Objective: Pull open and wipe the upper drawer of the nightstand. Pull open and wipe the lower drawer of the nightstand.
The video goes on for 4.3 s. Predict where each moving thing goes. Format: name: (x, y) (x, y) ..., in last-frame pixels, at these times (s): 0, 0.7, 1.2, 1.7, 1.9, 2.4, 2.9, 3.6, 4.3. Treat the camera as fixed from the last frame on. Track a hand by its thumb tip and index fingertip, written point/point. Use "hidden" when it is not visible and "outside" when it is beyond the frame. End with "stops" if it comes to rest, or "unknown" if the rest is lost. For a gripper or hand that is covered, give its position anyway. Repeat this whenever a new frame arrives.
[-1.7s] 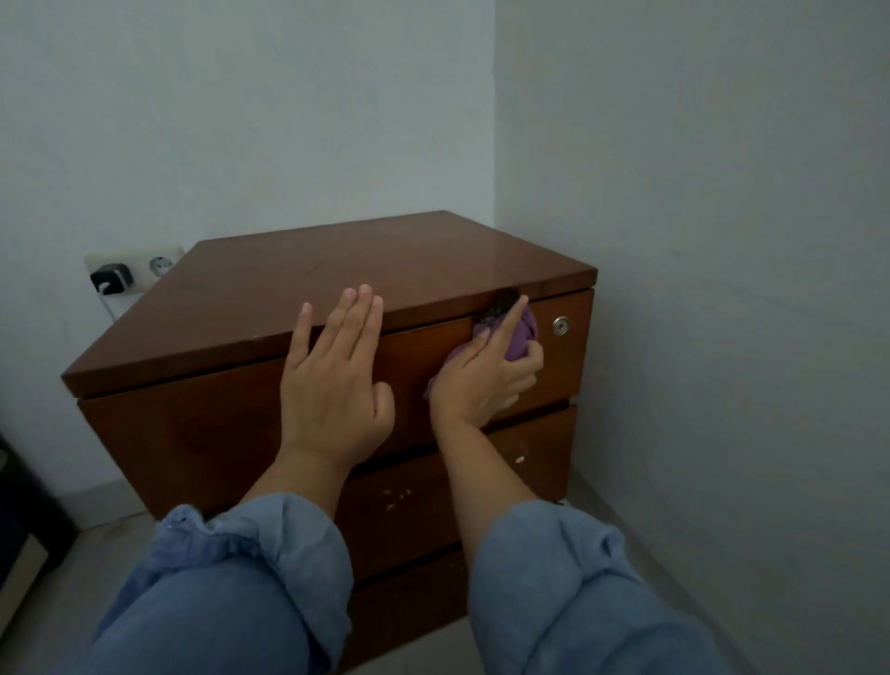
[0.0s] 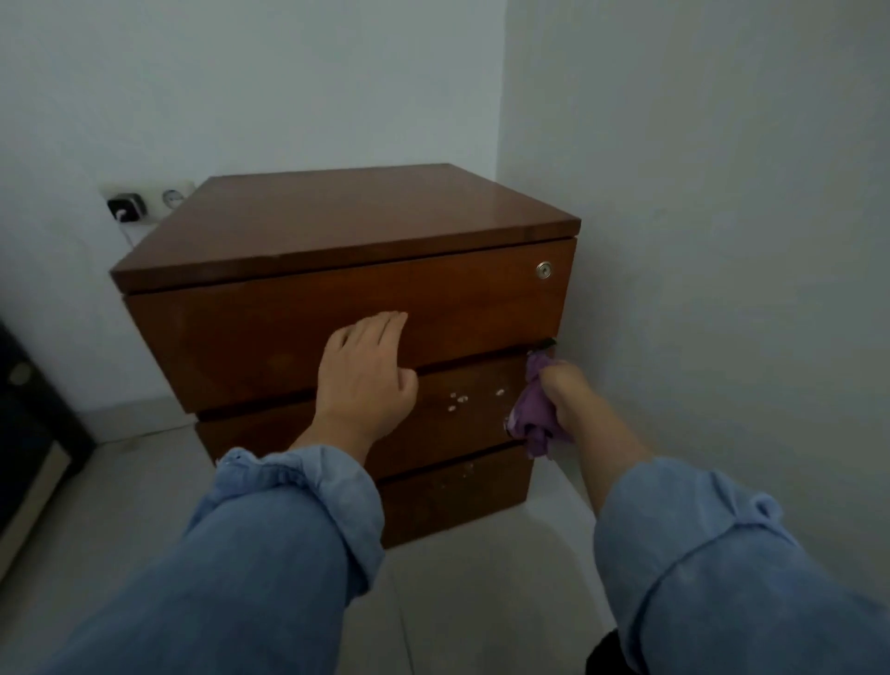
purple cloth: (535, 408) (460, 406) (453, 405) (458, 405) (451, 407) (455, 409) (464, 426) (518, 397) (438, 411)
brown wooden drawer: (414, 425) (414, 425) (386, 429) (387, 432) (386, 429) (391, 432) (395, 464) (383, 462) (387, 455)
left hand: (404, 359)/(402, 305) (315, 427)/(299, 394) (297, 380)/(291, 413) (299, 376)/(291, 414) (298, 377)/(293, 412) (296, 375)/(288, 412) (304, 389)/(300, 431) (410, 441)/(399, 398) (299, 479)/(271, 416)
right hand: (528, 369)/(525, 373) (461, 379)/(466, 356) (450, 361)/(462, 365) (452, 357)/(464, 365) (453, 357)/(464, 363) (451, 356)/(462, 365) (457, 374)/(466, 378) (524, 361)/(523, 361) (461, 369)/(462, 369)

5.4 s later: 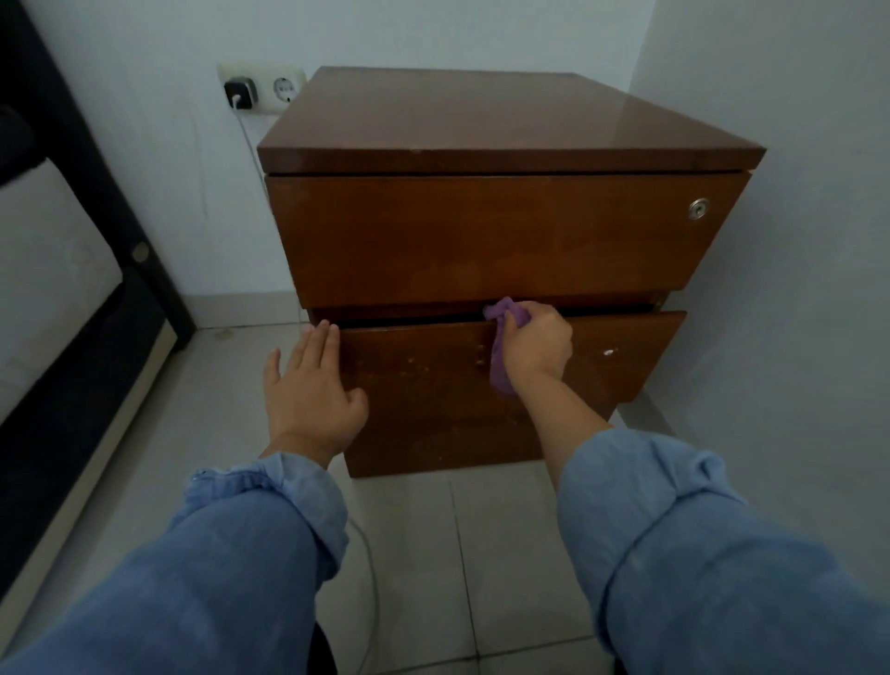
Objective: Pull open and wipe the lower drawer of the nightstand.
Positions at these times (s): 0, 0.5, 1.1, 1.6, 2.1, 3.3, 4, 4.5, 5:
purple cloth: (502, 342) (400, 356) (312, 366) (505, 377) (507, 363) (384, 379) (433, 323) (463, 395) (466, 320)
brown wooden drawer: (484, 379) (484, 379) (484, 379) (486, 378) (484, 358) stops
left hand: (358, 383)/(331, 320) (324, 371)/(295, 335) (296, 383)/(312, 361) (381, 394)/(366, 332) (385, 380)/(372, 321) (306, 365)/(318, 339) (385, 360)/(386, 314) (396, 360)/(388, 315) (408, 354)/(416, 310)
right hand: (516, 305)/(499, 311) (409, 318)/(404, 309) (311, 335)/(300, 327) (521, 355)/(521, 337) (522, 339)/(526, 315) (372, 399)/(339, 381) (425, 344)/(409, 315) (466, 417)/(436, 394) (445, 334)/(439, 309)

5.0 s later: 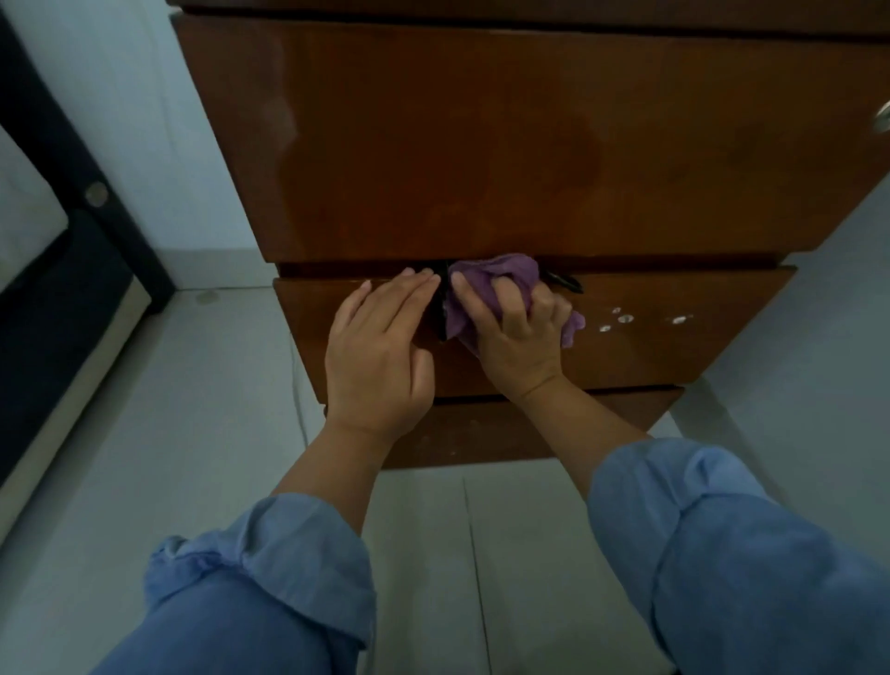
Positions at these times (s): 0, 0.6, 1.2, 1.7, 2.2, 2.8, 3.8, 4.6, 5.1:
purple cloth: (498, 287) (497, 371) (568, 288) (549, 386) (639, 283) (635, 367) (677, 446) (685, 303) (602, 291)
left hand: (417, 335)/(429, 271) (416, 345)/(431, 276) (451, 329)/(469, 270) (458, 338)/(473, 274) (535, 324)/(550, 269) (539, 323)/(554, 269) (597, 334)/(608, 272) (437, 379)/(443, 291) (455, 375)/(443, 285)
right hand: (468, 305)/(461, 270) (469, 388)/(439, 365) (609, 283)/(652, 277) (600, 380)/(585, 365) (688, 287)/(700, 280) (679, 357)/(712, 364) (714, 396)/(698, 403) (702, 275)/(718, 244) (599, 300)/(591, 259)

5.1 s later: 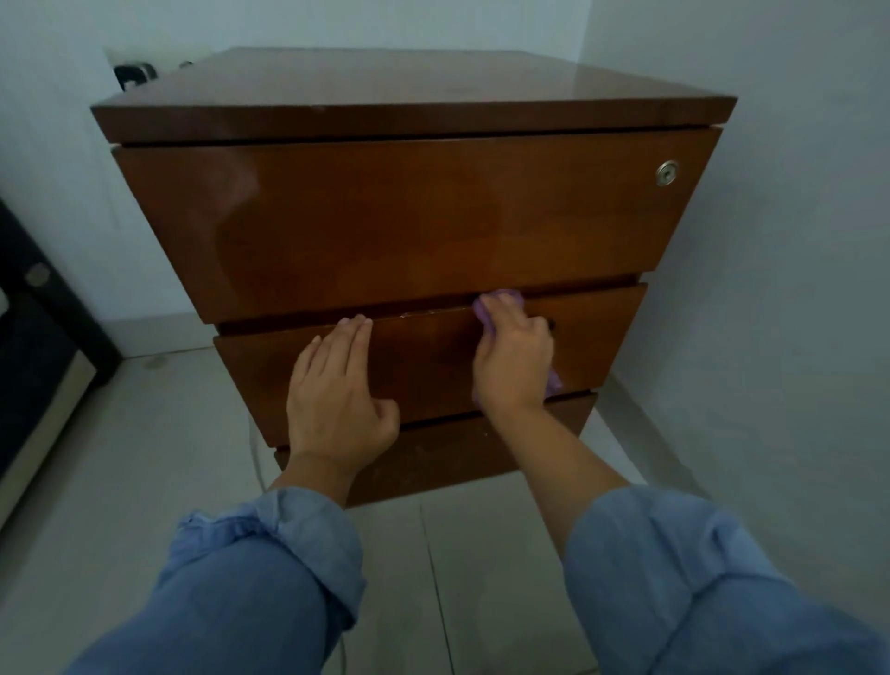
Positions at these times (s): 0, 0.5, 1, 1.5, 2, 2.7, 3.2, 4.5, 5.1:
purple cloth: (498, 317) (412, 357) (338, 380) (282, 421) (521, 491) (507, 451) (510, 447) (569, 448) (567, 434)
brown wooden drawer: (438, 454) (438, 454) (438, 454) (438, 454) (438, 454) (437, 453) (439, 454) (464, 460) (443, 464)
left hand: (381, 401)/(364, 325) (265, 416)/(224, 361) (231, 393)/(215, 352) (203, 446)/(205, 402) (363, 493)/(341, 454) (337, 436)/(338, 448) (332, 433)/(330, 449) (451, 437)/(439, 414) (469, 486)/(449, 423)
right hand: (495, 325)/(486, 293) (411, 335)/(390, 300) (338, 348)/(312, 310) (284, 398)/(230, 363) (506, 469)/(506, 442) (496, 412)/(509, 412) (505, 407)/(512, 416) (557, 414)/(584, 393) (560, 433)/(580, 394)

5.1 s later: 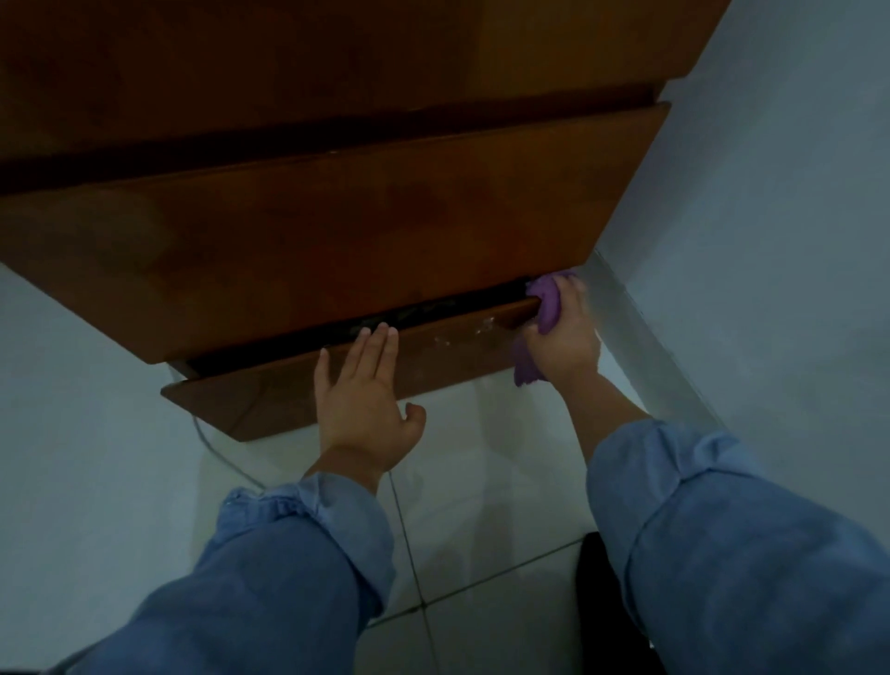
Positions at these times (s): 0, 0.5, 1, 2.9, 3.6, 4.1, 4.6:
purple cloth: (538, 323) (454, 354) (428, 363) (436, 354) (502, 349) (534, 285) (473, 365)
left hand: (418, 394)/(390, 319) (403, 389)/(375, 317) (282, 431)/(243, 355) (271, 360)/(274, 359) (376, 386)/(383, 313) (368, 390)/(380, 324) (373, 399)/(382, 323)
right hand: (530, 323)/(557, 273) (445, 374)/(454, 301) (416, 382)/(429, 307) (461, 322)/(428, 349) (536, 326)/(532, 326) (543, 288)/(572, 279) (480, 327)/(501, 348)

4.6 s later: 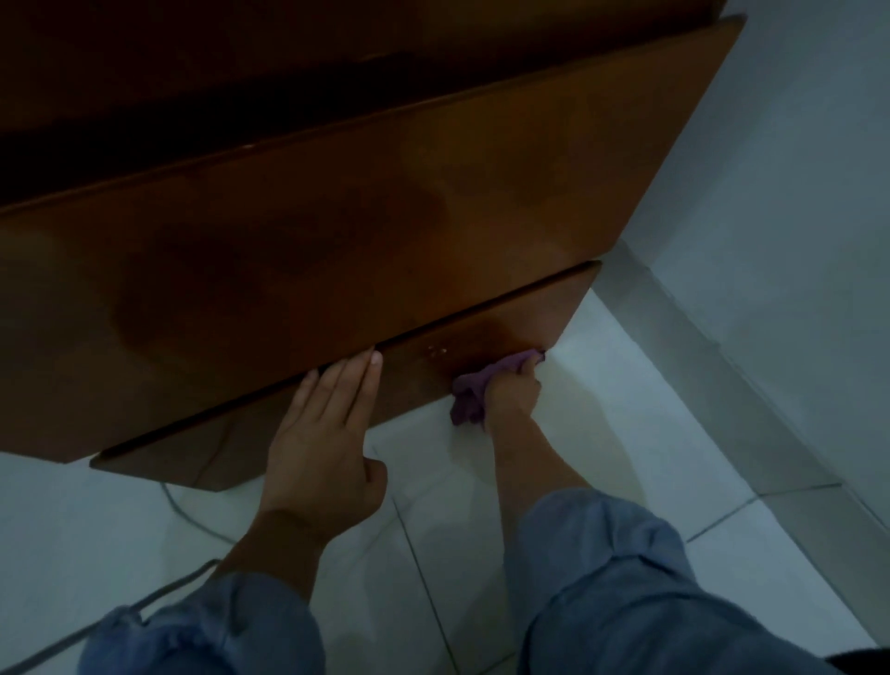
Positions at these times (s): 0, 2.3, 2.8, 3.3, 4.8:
purple cloth: (483, 384) hidden (200, 462) (262, 481) (220, 563)
left hand: (369, 459)/(369, 359) (144, 560)/(145, 449) (99, 543)/(86, 458) (46, 518)/(103, 466) (147, 526)/(194, 531)

